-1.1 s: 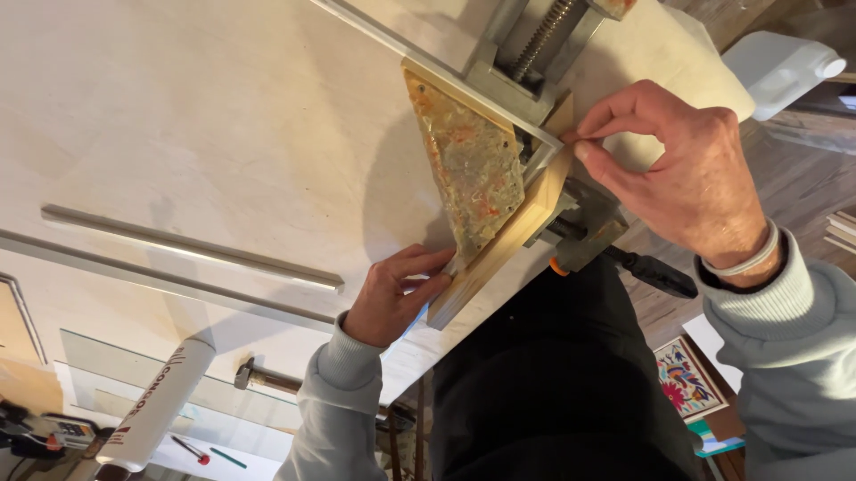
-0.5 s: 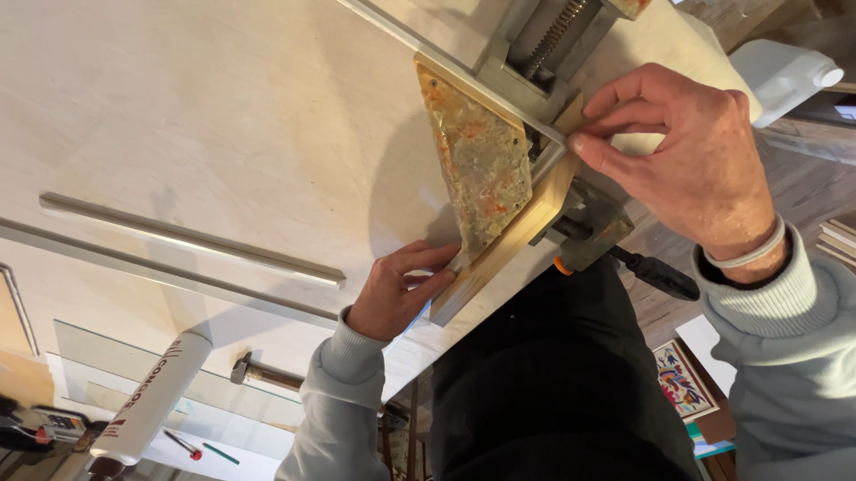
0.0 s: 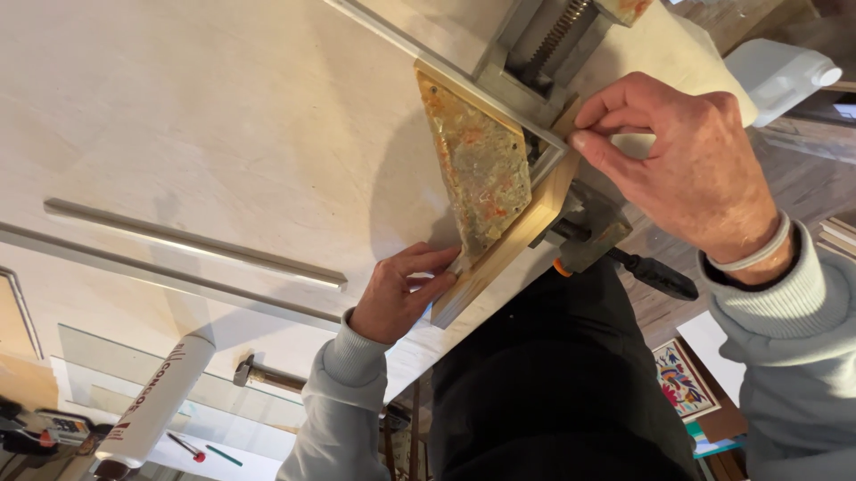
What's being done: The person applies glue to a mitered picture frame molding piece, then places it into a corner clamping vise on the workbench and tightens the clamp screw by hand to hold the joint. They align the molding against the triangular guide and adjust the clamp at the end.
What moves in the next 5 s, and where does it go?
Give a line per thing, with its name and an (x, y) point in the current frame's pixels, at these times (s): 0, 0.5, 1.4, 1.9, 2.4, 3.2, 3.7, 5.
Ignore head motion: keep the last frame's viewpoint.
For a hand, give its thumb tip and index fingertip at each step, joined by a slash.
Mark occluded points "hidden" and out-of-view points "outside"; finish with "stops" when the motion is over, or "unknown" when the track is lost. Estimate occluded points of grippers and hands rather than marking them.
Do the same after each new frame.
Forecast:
short silver frame molding: (463, 263) (475, 256) (488, 254) (469, 266) (448, 277) (453, 265) stops
right hand: (580, 139)/(597, 117) (574, 139)/(601, 108) (608, 136)/(616, 110) (578, 140)/(600, 109) (562, 151)/(586, 133) (668, 233)/(684, 206) (649, 276)/(648, 246) (614, 268)/(627, 260)

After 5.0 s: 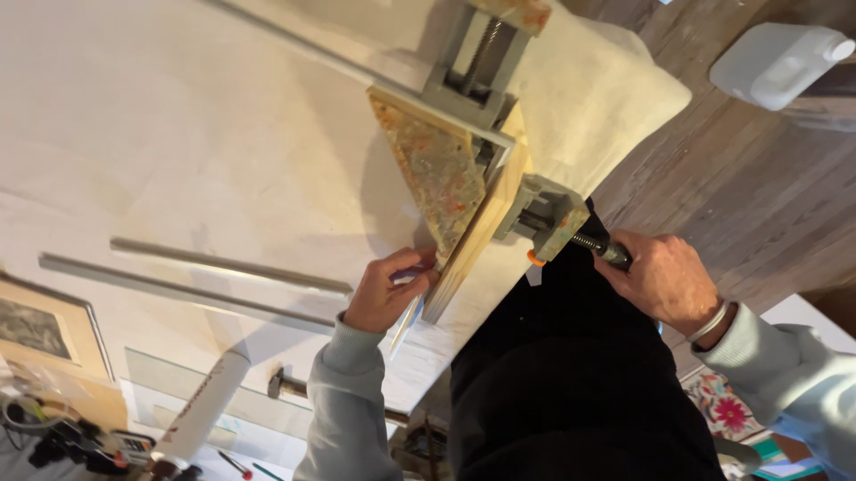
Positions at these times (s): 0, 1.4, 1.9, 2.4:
short silver frame molding: (440, 266) (429, 318) stops
black clamp screw handle: (629, 261) (614, 334) (654, 282) (688, 237)
black clamp screw handle: hidden (614, 18) outside outside
left hand: (428, 279)/(434, 253) (508, 360)/(502, 354) (674, 269)/(681, 291) (705, 218)/(717, 238)
right hand: (596, 261)/(611, 253) (672, 175)/(674, 130) unknown

